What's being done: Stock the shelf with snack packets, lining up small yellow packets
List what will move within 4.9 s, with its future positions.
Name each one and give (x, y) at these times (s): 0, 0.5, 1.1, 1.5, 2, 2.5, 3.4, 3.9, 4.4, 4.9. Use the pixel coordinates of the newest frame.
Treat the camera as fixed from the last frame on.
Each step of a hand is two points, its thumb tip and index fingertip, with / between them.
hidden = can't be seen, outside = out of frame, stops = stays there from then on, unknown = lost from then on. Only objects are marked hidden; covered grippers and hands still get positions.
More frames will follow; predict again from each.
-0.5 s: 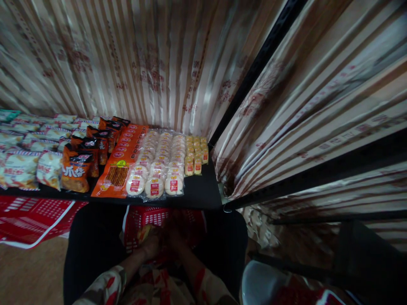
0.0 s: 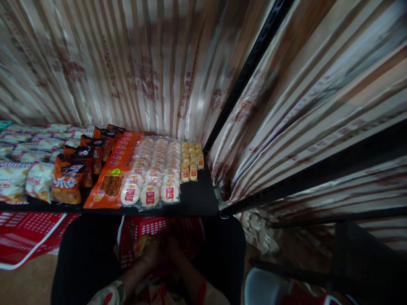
small yellow snack packet: hidden hidden (161, 232) (162, 231) (167, 231) (177, 233) (196, 209) (200, 202) (201, 196) (205, 185)

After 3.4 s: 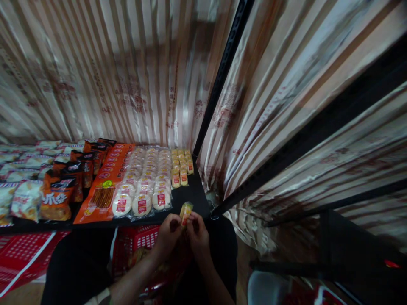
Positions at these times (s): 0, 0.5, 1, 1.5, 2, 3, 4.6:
small yellow snack packet: (186, 212) (189, 206) (190, 199) (193, 190) (195, 179) (191, 171) (191, 172)
left hand: (183, 225)/(181, 224) (182, 220)/(185, 216) (184, 212)/(188, 208) (190, 200)/(193, 196) (191, 190)/(192, 185) (189, 189)/(190, 183) (187, 195)/(189, 189)
right hand: (189, 220)/(189, 214) (188, 215)/(192, 206) (189, 208)/(193, 199) (193, 197)/(196, 188) unknown

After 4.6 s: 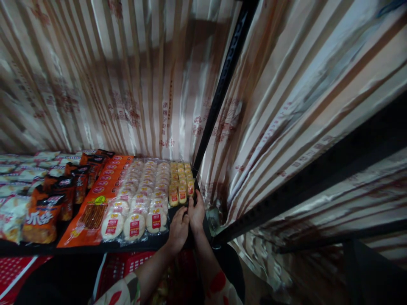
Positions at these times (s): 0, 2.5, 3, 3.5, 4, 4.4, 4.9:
small yellow snack packet: hidden hidden hidden (138, 285) (141, 286) (145, 286) (148, 287)
left hand: (185, 216)/(187, 209) outside/(144, 298) (143, 290)/(147, 290) (145, 270)/(146, 273) (145, 273)/(147, 273) (147, 282)/(150, 277) (148, 285)/(153, 273)

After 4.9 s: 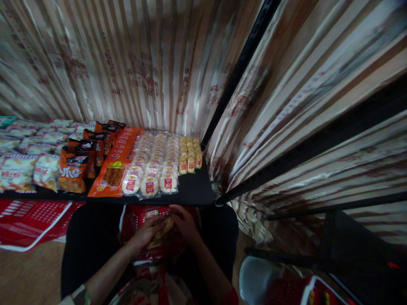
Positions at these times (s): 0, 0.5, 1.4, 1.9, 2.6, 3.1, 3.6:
small yellow snack packet: (165, 226) (167, 222) (184, 205) (187, 194) (193, 148) (201, 140) (208, 140)
left hand: (166, 224)/(169, 219) (168, 218)/(172, 216) (184, 210)/(183, 209) (190, 193)/(184, 191) (190, 145)/(187, 145) (198, 137)/(199, 137) (206, 141)/(210, 140)
right hand: (173, 214)/(169, 209) (177, 217)/(171, 211) (188, 194)/(187, 201) (195, 188)/(191, 195) (196, 161)/(204, 157) (190, 159)/(202, 152) (188, 160)/(199, 152)

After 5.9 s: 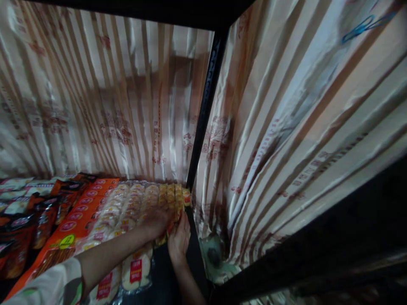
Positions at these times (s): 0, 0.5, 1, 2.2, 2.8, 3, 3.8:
small yellow snack packet: (172, 224) (169, 211) (185, 199) (188, 204) stops
left hand: (167, 219)/(171, 216) (162, 205)/(167, 204) (181, 192)/(184, 186) (187, 197)/(192, 197) (170, 202)/(173, 207) (162, 217)/(166, 219) (161, 224)/(164, 225)

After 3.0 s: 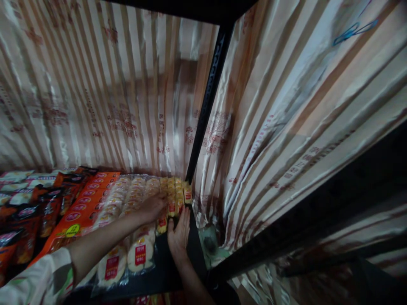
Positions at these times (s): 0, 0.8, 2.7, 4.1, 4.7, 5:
small yellow snack packet: (162, 223) (164, 222) hidden (190, 203) stops

